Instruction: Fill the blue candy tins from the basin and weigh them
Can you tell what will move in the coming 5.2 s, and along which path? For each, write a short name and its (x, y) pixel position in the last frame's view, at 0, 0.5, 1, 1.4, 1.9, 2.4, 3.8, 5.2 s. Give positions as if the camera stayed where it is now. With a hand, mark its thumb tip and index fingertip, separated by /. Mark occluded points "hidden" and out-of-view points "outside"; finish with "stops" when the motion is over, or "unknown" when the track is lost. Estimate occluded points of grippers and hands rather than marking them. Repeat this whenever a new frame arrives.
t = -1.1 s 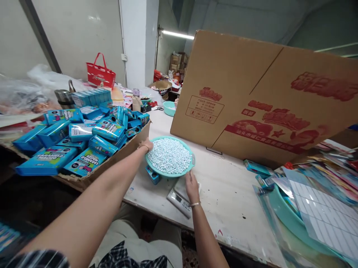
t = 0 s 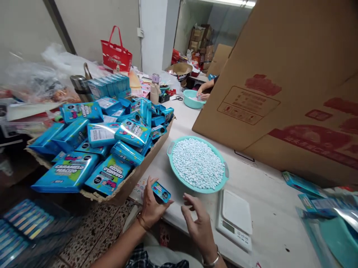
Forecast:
blue candy tin: (161, 192) (160, 196) (155, 194) (179, 196) (196, 208) (165, 168) (200, 148) (202, 140)
blue candy tin: (133, 133) (133, 133) (178, 172) (211, 222) (201, 229) (168, 180) (198, 152) (202, 146)
left hand: (170, 200)/(151, 177) (161, 203)/(157, 192) (158, 200)/(153, 189) (188, 208)/(181, 191) (218, 267)/(192, 202) (179, 184)/(164, 167) (205, 157)/(201, 141) (206, 151)/(204, 137)
right hand: (188, 208)/(187, 197) (130, 141)/(140, 121) (175, 179)/(185, 171) (216, 237)/(222, 221) (208, 255)/(218, 225) (189, 187)/(183, 177) (213, 134)/(210, 137) (213, 127)/(211, 130)

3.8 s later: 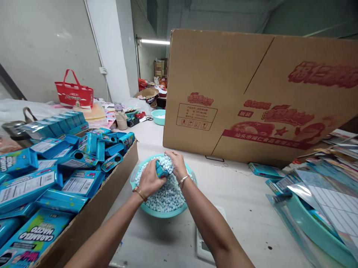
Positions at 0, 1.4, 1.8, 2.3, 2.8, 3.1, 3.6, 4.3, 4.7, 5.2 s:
blue candy tin: (163, 167) (160, 159) (159, 160) (156, 180) (164, 168) (162, 166) (160, 165) (164, 167) (163, 165) (163, 168)
blue candy tin: (161, 172) (160, 165) (159, 165) (155, 187) (162, 173) (160, 171) (159, 171) (163, 173) (163, 171) (163, 175)
left hand: (164, 176)/(159, 160) (162, 171)/(158, 157) (161, 172)/(158, 158) (152, 188)/(157, 177) (165, 178)/(162, 162) (163, 177)/(158, 161) (162, 177)/(159, 162) (167, 177)/(161, 162) stops
right hand: (166, 151)/(166, 154) (161, 146)/(162, 148) (161, 142)/(157, 150) (170, 173)/(172, 167) (170, 151)/(169, 154) (165, 151)/(166, 153) (164, 153)/(163, 155) (167, 153)/(166, 155) (165, 154)/(164, 156) (168, 152)/(168, 154)

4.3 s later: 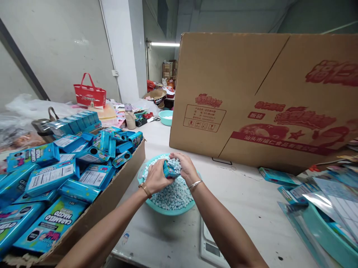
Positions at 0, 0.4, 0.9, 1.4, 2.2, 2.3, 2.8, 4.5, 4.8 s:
blue candy tin: (171, 166) (169, 163) (170, 166) (167, 164) (164, 166) (163, 169) (148, 184) (166, 168) (186, 173)
blue candy tin: (169, 172) (169, 170) (169, 173) (166, 171) (165, 176) (162, 179) (143, 198) (166, 176) (184, 185)
left hand: (173, 176)/(168, 161) (171, 176)/(167, 161) (172, 177)/(168, 162) (172, 176)/(167, 160) (169, 183)/(161, 163) (168, 186)/(160, 165) (149, 206)/(146, 177) (172, 182)/(168, 161) (194, 194)/(185, 168)
right hand: (173, 152)/(173, 154) (172, 153)/(171, 155) (175, 151)/(175, 153) (176, 150)/(175, 154) (171, 155)/(167, 159) (172, 156)/(169, 160) (170, 181)/(171, 172) (173, 154)/(166, 155) (207, 165)/(196, 161)

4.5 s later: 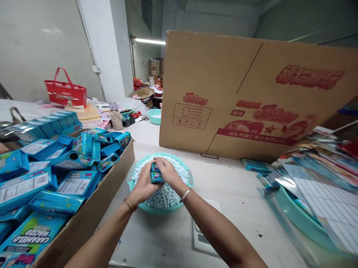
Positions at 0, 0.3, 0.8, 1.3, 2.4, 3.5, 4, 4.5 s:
blue candy tin: (157, 169) (175, 171) (175, 205) (175, 223) (175, 224) (169, 249) (173, 239) (179, 220)
blue candy tin: (157, 177) (176, 184) (177, 220) (181, 237) (176, 239) (172, 255) (175, 249) (179, 241)
left hand: (163, 183)/(158, 161) (185, 192)/(175, 166) (184, 229)/(174, 197) (186, 241)/(175, 217) (179, 245)/(165, 216) (168, 263)/(162, 232) (174, 250)/(165, 224) (188, 254)/(176, 222)
right hand: (162, 154)/(156, 156) (196, 162)/(185, 159) (237, 217)/(231, 210) (228, 261)/(224, 239) outside unknown

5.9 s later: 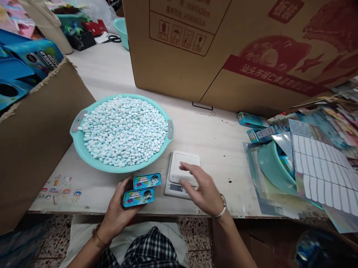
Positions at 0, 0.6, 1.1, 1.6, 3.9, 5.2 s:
blue candy tin: (147, 181) (190, 165) (193, 162) (193, 162) (123, 118) (193, 163)
blue candy tin: (139, 197) (124, 195) (133, 186) stops
left hand: (141, 198)/(134, 176) (129, 199)/(123, 187) (126, 202)/(111, 182) (163, 198)/(157, 171) (115, 127)/(119, 109) (162, 180)/(154, 154)
right hand: (184, 181)/(180, 164) (196, 175)/(194, 162) (229, 177)/(231, 165) (239, 175)/(234, 170) (153, 106)/(152, 107) (240, 168)/(242, 170)

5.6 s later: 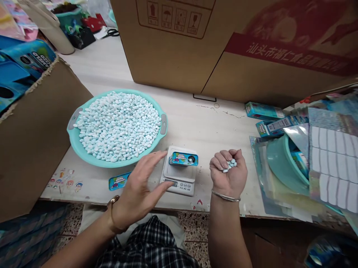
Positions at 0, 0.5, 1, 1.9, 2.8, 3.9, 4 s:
blue candy tin: (184, 159) (184, 159) (184, 159) (184, 160) (205, 164) (188, 164) (188, 164)
left hand: (169, 180)/(168, 153) (179, 173)/(180, 146) (177, 172)/(177, 148) (177, 165)/(180, 153) (201, 166)/(214, 153) (174, 170)/(169, 143) (170, 169)/(166, 144)
right hand: (238, 149)/(236, 155) (221, 139)/(215, 144) (221, 153)/(221, 151) (217, 159)/(218, 157) (212, 158)/(214, 155) (242, 168)/(240, 168) (244, 168)/(239, 168)

